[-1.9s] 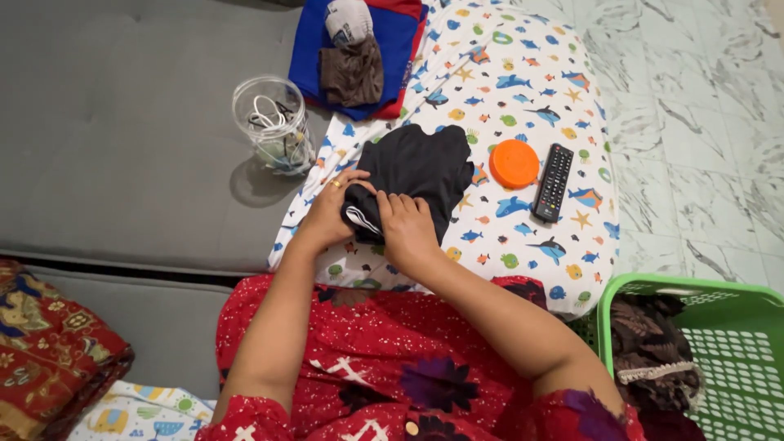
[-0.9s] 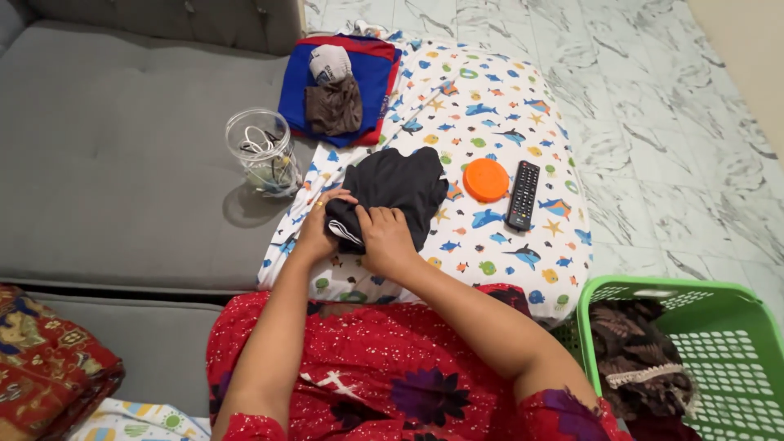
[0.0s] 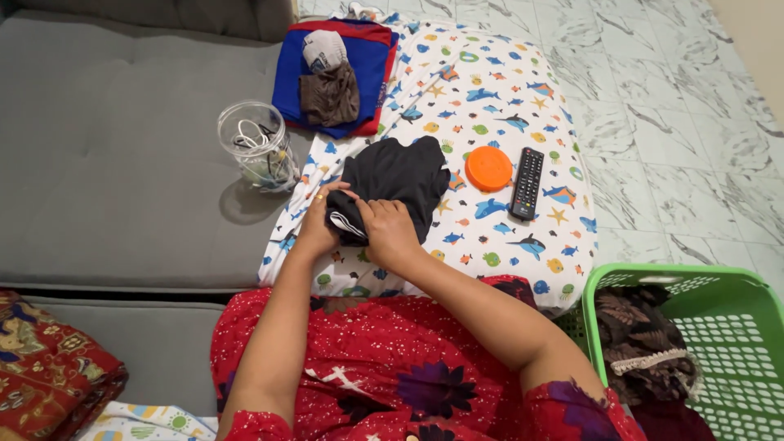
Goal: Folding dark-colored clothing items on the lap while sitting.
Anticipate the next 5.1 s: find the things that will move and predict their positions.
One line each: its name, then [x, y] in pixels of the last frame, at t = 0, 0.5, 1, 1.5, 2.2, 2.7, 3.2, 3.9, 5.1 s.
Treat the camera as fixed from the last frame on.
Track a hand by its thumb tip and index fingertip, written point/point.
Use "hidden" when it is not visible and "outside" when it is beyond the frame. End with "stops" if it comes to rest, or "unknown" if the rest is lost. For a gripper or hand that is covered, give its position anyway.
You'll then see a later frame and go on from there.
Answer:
black garment with white stripes: [390, 186] [391, 186] [391, 186] [392, 186] [383, 188] [384, 188] [375, 197] [373, 207] [372, 206]
left hand: [349, 218]/[348, 192] [347, 216]/[347, 191] [346, 219]/[346, 188] [346, 218]/[346, 189] [327, 214]/[313, 199] [339, 241]/[356, 227] [350, 230]/[329, 220] [331, 262]/[288, 247] [435, 265]/[435, 242]
right hand: [374, 244]/[359, 199] [375, 241]/[361, 201] [375, 240]/[360, 200] [376, 241]/[360, 200] [374, 223]/[364, 194] [377, 217]/[368, 183] [390, 208]/[391, 178] [416, 183]/[408, 181] [419, 185]/[410, 191]

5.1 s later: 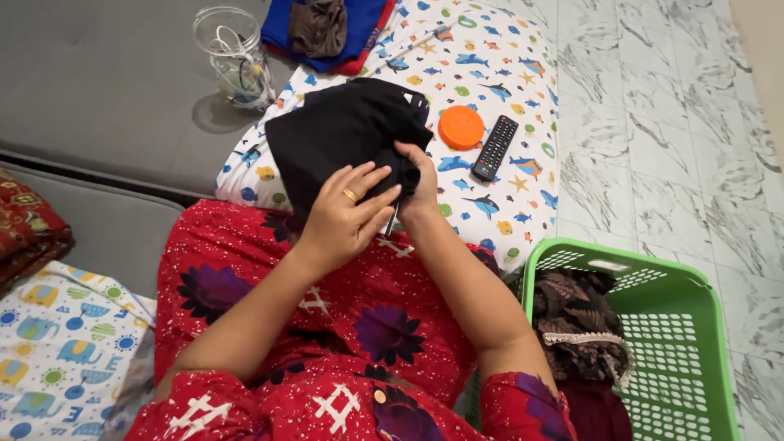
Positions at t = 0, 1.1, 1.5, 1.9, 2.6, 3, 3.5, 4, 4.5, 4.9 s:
black garment with white stripes: [348, 147] [356, 157] [372, 173] stops
left hand: [391, 213]/[396, 190] [317, 112]/[331, 115] [352, 183]/[322, 138] [359, 193]/[345, 149] [352, 191]/[356, 184] stops
right hand: [402, 143]/[392, 148] [361, 220]/[328, 197] [372, 166]/[383, 134] [366, 177]/[376, 134] [372, 167]/[377, 135] stops

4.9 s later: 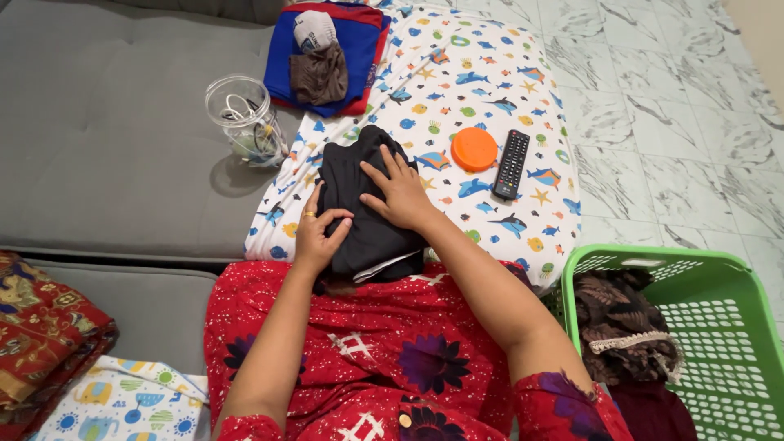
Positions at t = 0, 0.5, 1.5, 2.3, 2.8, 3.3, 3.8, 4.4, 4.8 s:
black garment with white stripes: [370, 205] [370, 206] [373, 199] [373, 197] [370, 198] [359, 190] [358, 193] [366, 201] [366, 205]
left hand: [349, 222]/[349, 216] [348, 223]/[348, 216] [345, 214]/[345, 207] [346, 215]/[347, 202] [345, 217]/[346, 202] [319, 217]/[296, 201] [316, 201]/[332, 198] [348, 187]/[324, 160] [352, 196]/[323, 162]
right hand: [363, 199]/[363, 164] [363, 200]/[362, 164] [429, 202]/[438, 167] [494, 221]/[508, 226] [393, 194]/[406, 170] [354, 221]/[353, 181] [354, 219]/[355, 177] [350, 204]/[355, 167] [351, 205]/[356, 168]

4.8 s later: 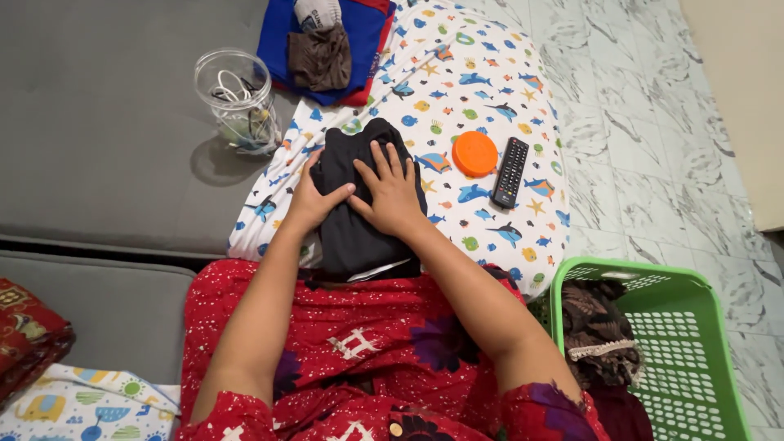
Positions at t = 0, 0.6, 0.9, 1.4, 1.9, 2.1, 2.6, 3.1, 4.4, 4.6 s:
right hand: [350, 200]/[358, 161] [350, 197]/[357, 159] [349, 199]/[356, 161] [349, 198]/[356, 160] [349, 199]/[357, 160] [349, 199]/[357, 160] [350, 199]/[357, 161] [350, 199]/[358, 157] [350, 197]/[364, 150] [362, 195]/[404, 144]

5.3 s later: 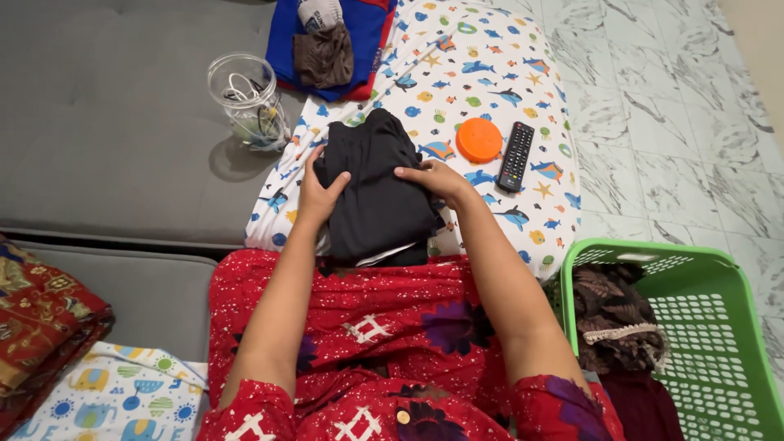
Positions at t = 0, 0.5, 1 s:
right hand: [397, 171]/[416, 172] [387, 171]/[388, 167] [382, 172]/[382, 159]

